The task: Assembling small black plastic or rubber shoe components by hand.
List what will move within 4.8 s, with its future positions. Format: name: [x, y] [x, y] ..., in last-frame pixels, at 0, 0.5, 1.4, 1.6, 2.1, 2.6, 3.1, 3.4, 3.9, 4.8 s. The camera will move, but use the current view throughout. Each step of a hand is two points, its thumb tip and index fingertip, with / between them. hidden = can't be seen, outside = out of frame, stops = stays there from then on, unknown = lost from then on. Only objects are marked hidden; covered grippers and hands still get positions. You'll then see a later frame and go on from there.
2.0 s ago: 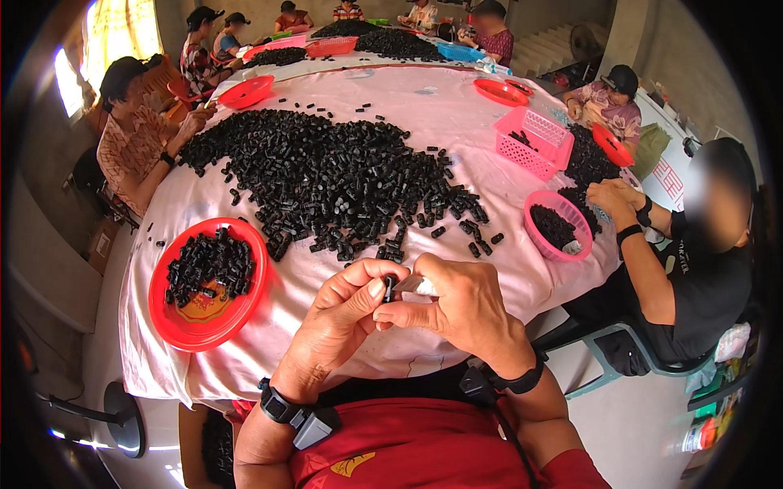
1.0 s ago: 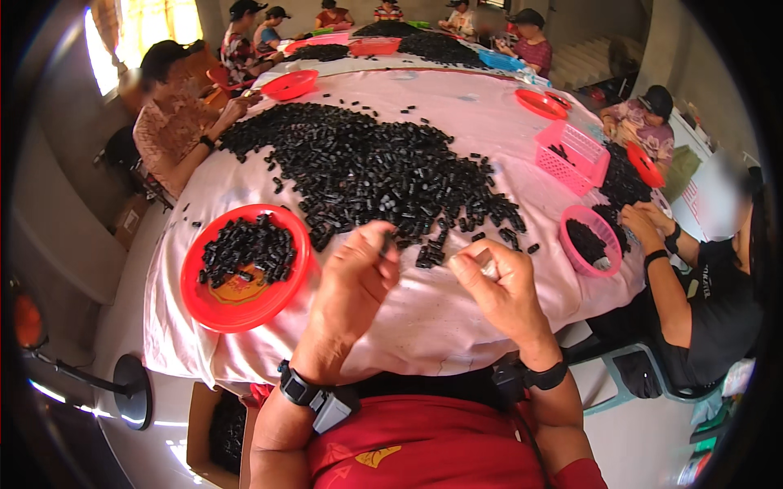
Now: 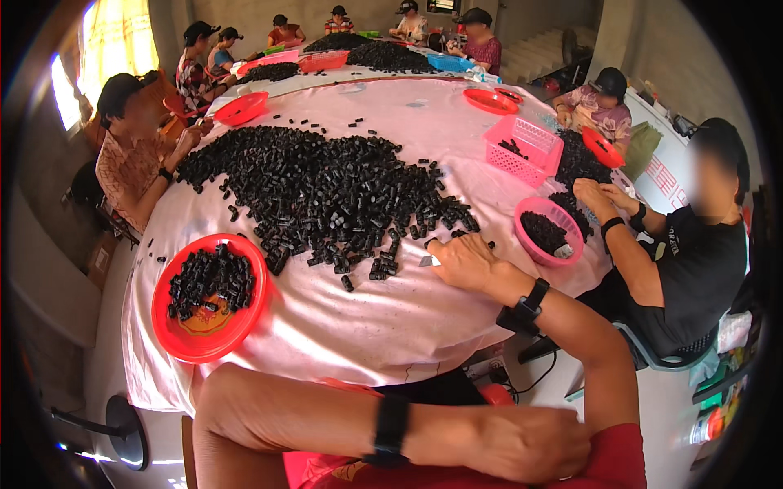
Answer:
small metal blade with white wrapped grip: [431, 260] [437, 271] [439, 273] [435, 271] [437, 268] [439, 269] [436, 269] [438, 268] [453, 248] [423, 246]
left hand: [557, 462]/[563, 457] [592, 482]/[599, 477] outside outside outside/[585, 486] [606, 479]/[612, 467] [603, 465]/[606, 455] [587, 481]/[579, 474] [524, 384]/[509, 375] [361, 271]/[362, 257]
right hand: [437, 268]/[444, 255] [439, 275]/[448, 262] [442, 272]/[453, 262] [440, 271]/[451, 261] [442, 274]/[447, 259] [443, 272]/[452, 260] [440, 269]/[451, 259] [440, 270]/[450, 261] [455, 258]/[459, 248] [396, 247]/[415, 245]

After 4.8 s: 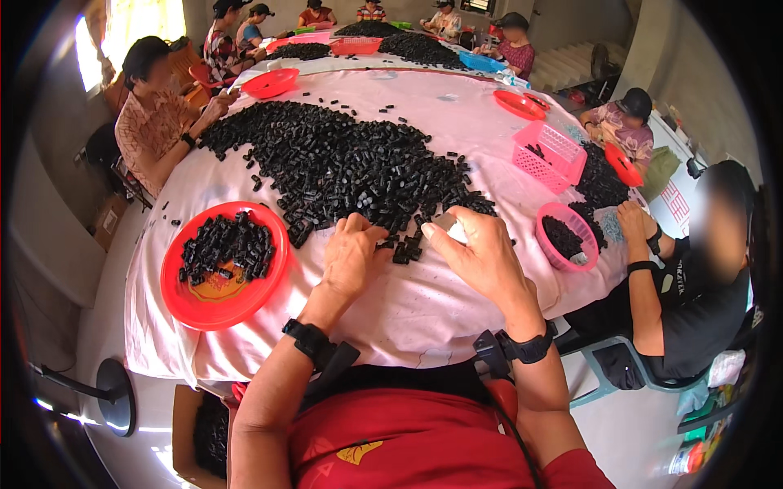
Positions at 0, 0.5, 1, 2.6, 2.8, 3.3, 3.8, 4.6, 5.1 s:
small metal blade with white wrapped grip: [454, 232] [441, 245] [423, 263] [450, 252] [447, 256] [431, 270] [431, 269] [428, 270] [435, 278]
small black plastic component: hidden [373, 226] [383, 258] [407, 262] [406, 264] [402, 269] [404, 271] [406, 271] [398, 258]
left hand: [384, 253]/[386, 239] [373, 230]/[377, 227] [369, 248]/[391, 242] [390, 258]/[405, 255] [392, 259]/[406, 255] [387, 260]/[408, 255] [389, 267]/[404, 257] [391, 265]/[406, 260] [382, 253]/[400, 250]
right hand: [429, 229]/[445, 231] [416, 246]/[433, 237] [390, 282]/[412, 259] [417, 259]/[417, 245] [416, 262]/[418, 250] [390, 303]/[428, 266] [390, 302]/[435, 268] [390, 297]/[441, 274] [397, 285]/[422, 261]

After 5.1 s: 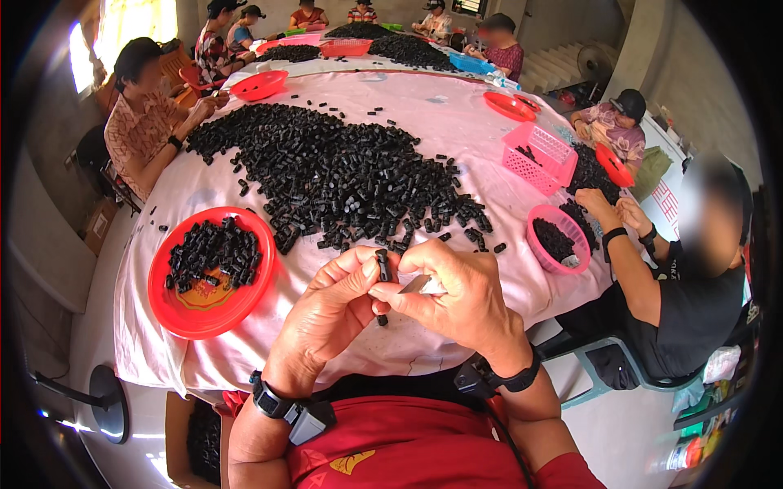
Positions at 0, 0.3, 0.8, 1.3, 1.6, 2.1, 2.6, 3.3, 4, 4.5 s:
small black plastic component: [384, 265] [387, 261] [396, 271] [391, 274] stops
left hand: [367, 260]/[386, 256] [363, 256]/[388, 250] [372, 264]/[387, 246] [377, 270]/[385, 247] stops
right hand: [383, 293]/[409, 268] [393, 287]/[406, 264] [392, 285]/[401, 257] [389, 297]/[385, 250] [395, 307]/[387, 256] [379, 314]/[419, 273] [378, 311]/[425, 271] unknown

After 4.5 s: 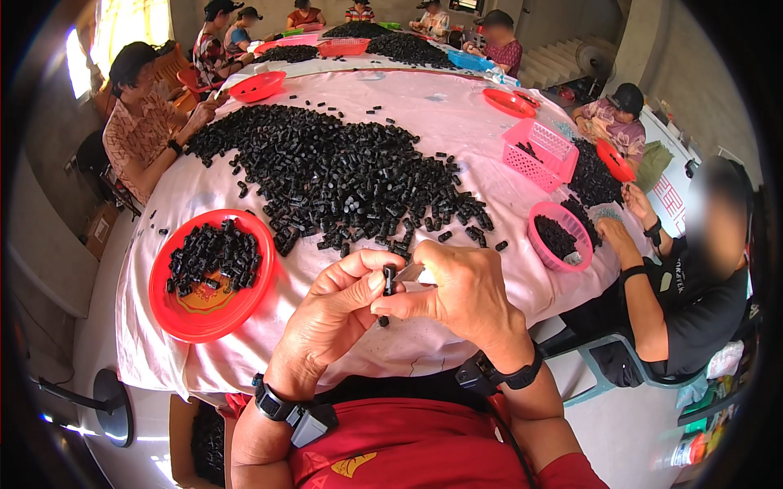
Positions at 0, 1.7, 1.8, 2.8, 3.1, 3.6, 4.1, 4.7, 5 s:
left hand: [378, 273]/[396, 257] [377, 278]/[397, 263] [376, 275]/[396, 260] [377, 276]/[397, 260] [375, 269]/[392, 252] [364, 259]/[387, 248] [369, 262]/[385, 245] [370, 269]/[390, 251] [373, 274]/[390, 253]
right hand: [376, 309]/[426, 274] [376, 312]/[425, 279] [376, 311]/[426, 278] [375, 311]/[422, 278] [378, 298]/[413, 273] [396, 290]/[398, 257] [392, 294]/[386, 248] [380, 303]/[415, 266] [376, 306]/[418, 268]

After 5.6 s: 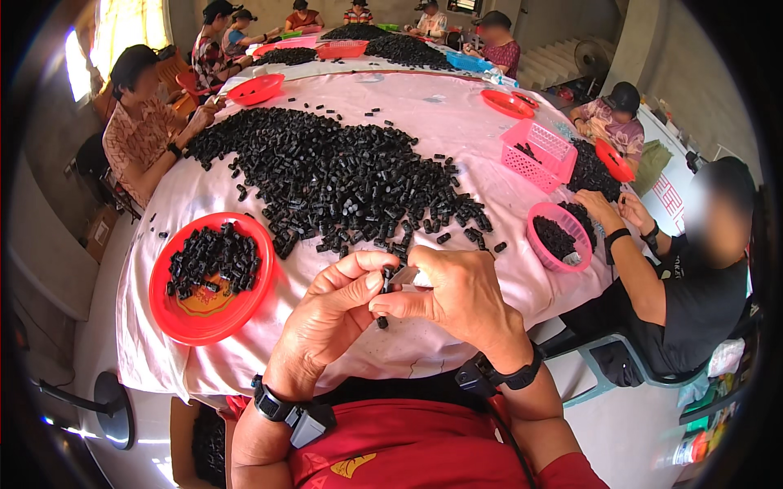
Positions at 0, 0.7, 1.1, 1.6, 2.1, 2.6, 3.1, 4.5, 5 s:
small metal blade with white wrapped grip: [411, 276] [412, 278] [414, 278] [426, 281] [423, 282] [413, 279] [410, 276] [418, 275] [429, 270]
small black plastic component: [387, 281] [387, 283] [382, 280] [384, 283] [376, 266] [383, 280] [384, 280] [380, 278] [386, 267]
left hand: [375, 276]/[391, 257] [375, 279]/[392, 262] [371, 272]/[387, 254] [372, 270]/[388, 258] [362, 263]/[380, 248] [370, 272]/[392, 256] [371, 272]/[397, 255] [369, 264]/[391, 246] [365, 261]/[386, 253]
right hand: [375, 305]/[418, 275] [377, 307]/[418, 280] [378, 304]/[412, 276] [395, 286]/[385, 260] [387, 286]/[396, 267] [374, 309]/[407, 272] [374, 307]/[414, 272] [379, 301]/[405, 267] [396, 285]/[402, 257]

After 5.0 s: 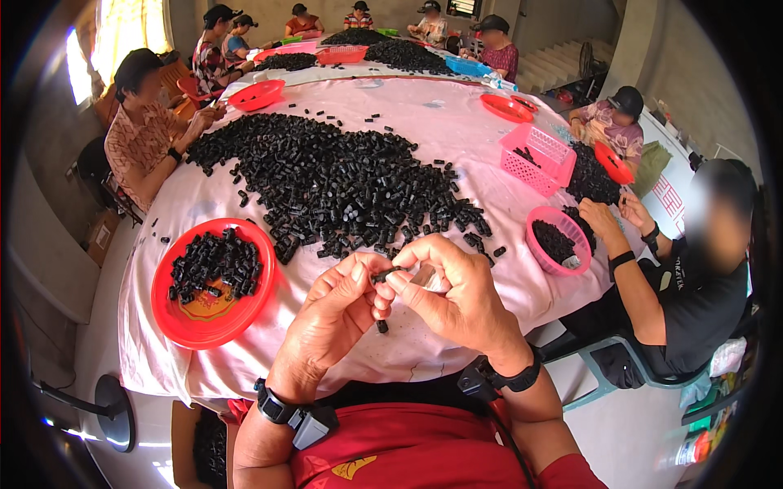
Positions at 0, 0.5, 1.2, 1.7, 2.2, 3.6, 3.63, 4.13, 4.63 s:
small metal blade with white wrapped grip: [427, 276] [416, 291] [411, 286] [412, 284] [413, 281] [393, 287] [389, 289] [394, 284] [407, 269]
small black plastic component: [385, 274] [381, 286] [389, 289] [389, 288] [389, 284] [201, 247] [199, 248] hidden hidden
small black plastic component: [382, 326] [382, 326] [382, 326] [382, 326] [382, 326] [382, 326] [382, 326] [380, 290] [379, 272]
left hand: [365, 268]/[385, 260] [363, 274]/[385, 270] [376, 279]/[401, 272] [377, 280]/[401, 265] [379, 279]/[403, 264] [195, 248]/[206, 238] [192, 250]/[205, 239] [299, 241]/[315, 237] [364, 271]/[375, 264]
right hand: [395, 291]/[401, 263] [379, 311]/[405, 285] [376, 321]/[416, 285] [377, 318]/[416, 282] [377, 314]/[417, 282] [383, 308]/[411, 296] [381, 316]/[410, 303] [383, 303]/[401, 292] [391, 282]/[394, 278]

